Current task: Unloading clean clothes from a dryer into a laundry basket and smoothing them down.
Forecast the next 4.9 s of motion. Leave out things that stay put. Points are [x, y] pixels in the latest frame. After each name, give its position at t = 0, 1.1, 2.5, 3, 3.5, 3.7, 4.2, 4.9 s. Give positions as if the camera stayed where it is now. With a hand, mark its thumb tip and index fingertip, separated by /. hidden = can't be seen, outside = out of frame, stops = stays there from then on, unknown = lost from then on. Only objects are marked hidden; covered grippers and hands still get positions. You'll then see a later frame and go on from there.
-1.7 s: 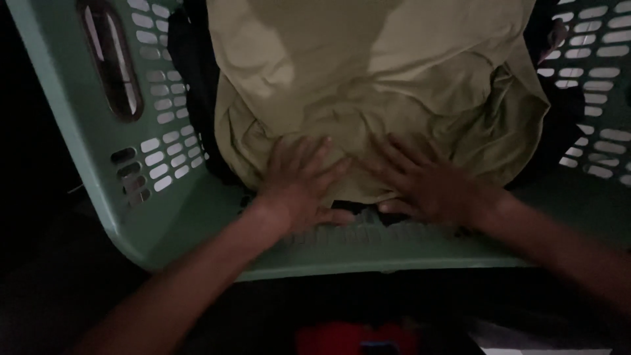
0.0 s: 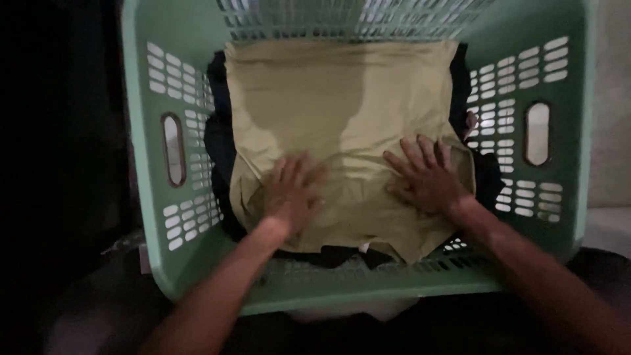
left hand: [320, 197]/[318, 171] [338, 206]/[339, 178] [336, 193]/[332, 159] [337, 192]/[332, 160] [338, 183]/[335, 144] [337, 174]/[334, 135] [341, 156]/[334, 113] [343, 145]/[337, 97]
right hand: [390, 188]/[386, 151] [353, 206]/[344, 170] [366, 193]/[360, 146] [366, 192]/[360, 147] [361, 185]/[363, 137] [364, 174]/[366, 122] [373, 147]/[381, 101] [375, 141]/[387, 89]

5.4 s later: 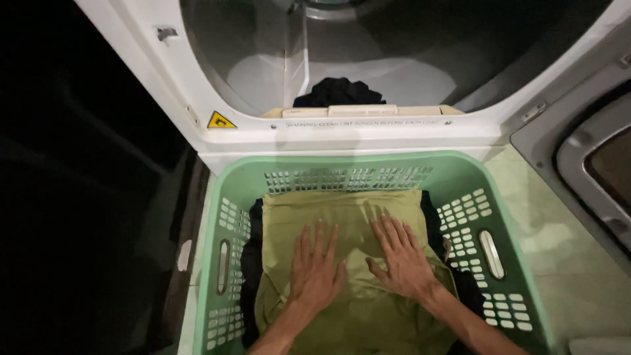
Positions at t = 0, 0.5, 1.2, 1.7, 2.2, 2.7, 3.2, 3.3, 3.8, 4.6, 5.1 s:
black button-up shirt: [339, 94] [339, 94] [339, 94] [353, 72] [342, 65] [342, 70] [338, 71] [337, 70] [327, 68] [334, 76] [334, 77]
left hand: [343, 262]/[333, 226] [343, 261]/[333, 225] [361, 191]/[358, 154] [326, 98]/[327, 59] [339, 88]/[328, 61] [339, 102]/[318, 64] [345, 99]/[310, 74] [355, 93]/[314, 69] [349, 88]/[305, 63] [339, 102]/[315, 92] [332, 105]/[317, 85]
right hand: [367, 259]/[376, 220] [367, 258]/[374, 220] [365, 197]/[366, 152] [382, 93]/[371, 48] [358, 101]/[360, 55] [359, 106]/[352, 72] [367, 104]/[349, 70] [367, 103]/[351, 68] [362, 93]/[346, 67] [350, 104]/[359, 89] [356, 108]/[358, 70]

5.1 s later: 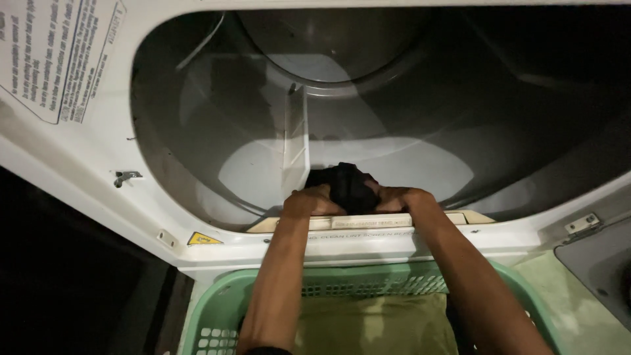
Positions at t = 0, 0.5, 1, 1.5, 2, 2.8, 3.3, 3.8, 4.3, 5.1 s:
black button-up shirt: [345, 188] [347, 192] [347, 194] [349, 200] [356, 200] [353, 195] [350, 188] [347, 167] [384, 310] outside
left hand: [344, 217]/[328, 195] [340, 218]/[333, 190] [349, 217]/[327, 172] [340, 219]/[337, 193] [338, 217]/[339, 189] [342, 218]/[335, 187] [334, 209]/[339, 178] [320, 217]/[336, 160] outside/[333, 300] outside
right hand: [368, 219]/[368, 180] [362, 223]/[362, 169] [369, 214]/[352, 178] [362, 222]/[358, 175] [374, 214]/[395, 208] [374, 213]/[385, 208] [377, 209]/[372, 190] [394, 196]/[373, 149] [440, 335]/[410, 283] outside

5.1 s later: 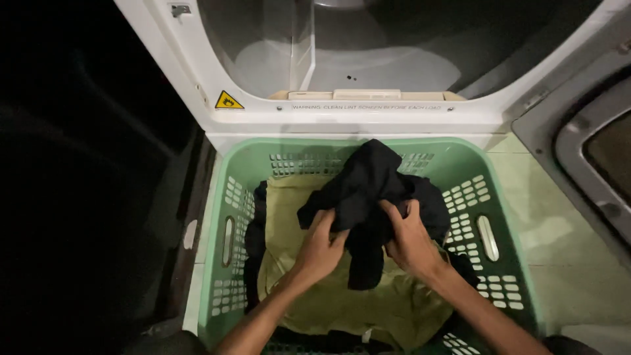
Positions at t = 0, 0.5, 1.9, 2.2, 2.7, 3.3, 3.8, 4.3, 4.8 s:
black button-up shirt: [369, 202] [349, 230] [358, 230] [360, 228] [363, 232] [370, 225] [353, 231] [356, 235] [361, 226]
left hand: [348, 227]/[342, 205] [333, 222]/[327, 208] [353, 257]/[357, 215] [328, 231]/[329, 206] [324, 229]/[308, 204] [305, 229]/[306, 201] [287, 267]/[287, 233] [286, 267]/[296, 248] [276, 267]/[291, 248]
right hand: [395, 237]/[381, 199] [394, 255]/[380, 213] [356, 263]/[357, 254] [350, 270]/[370, 232] [333, 284]/[357, 270] [410, 223]/[404, 210] [423, 264]/[411, 229] [420, 270]/[417, 236] [439, 241]/[421, 225]

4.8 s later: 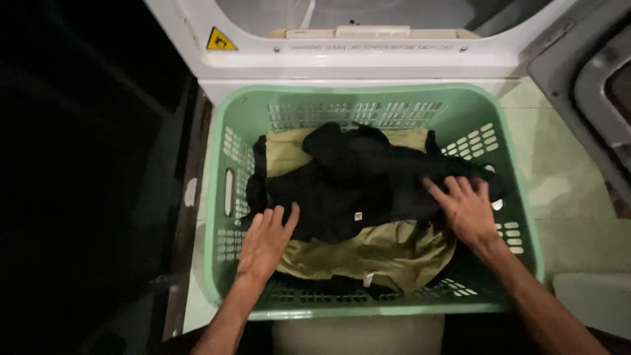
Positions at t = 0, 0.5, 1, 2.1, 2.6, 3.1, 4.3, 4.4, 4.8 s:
black button-up shirt: [365, 183] [353, 205] [355, 208] [369, 212] [370, 214] [361, 220] [359, 216] [358, 213] [361, 209]
left hand: [277, 225]/[292, 206] [277, 270]/[291, 234] [300, 282]/[300, 251] [326, 191]/[347, 172] [324, 165]/[332, 140] [294, 165]/[273, 162] [286, 149]/[263, 141] [278, 149]/[258, 139] [268, 148]/[255, 134]
right hand: [444, 199]/[426, 184] [432, 261]/[405, 231] [429, 276]/[415, 249] [429, 202]/[411, 177] [439, 154]/[432, 150] [421, 160]/[443, 141] [435, 159]/[448, 136] [448, 147]/[457, 132] [464, 135]/[469, 127]

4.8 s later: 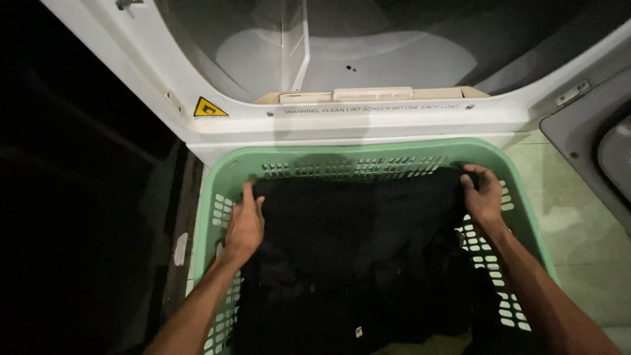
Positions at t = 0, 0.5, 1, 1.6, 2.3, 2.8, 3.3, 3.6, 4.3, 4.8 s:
left hand: [260, 198]/[248, 182] [301, 220]/[285, 191] [300, 225]/[281, 193] [304, 227]/[291, 196] [340, 212]/[336, 185] [313, 216]/[304, 188] [300, 223]/[289, 194] [301, 227]/[289, 195] [294, 222]/[273, 194] [298, 257]/[275, 222]
right hand: [464, 177]/[469, 169] [394, 213]/[415, 183] [393, 211]/[415, 187] [391, 213]/[419, 187] [344, 211]/[355, 186] [335, 214]/[343, 186] [338, 220]/[346, 190] [341, 223]/[353, 191] [375, 221]/[398, 186] [390, 250]/[403, 211]

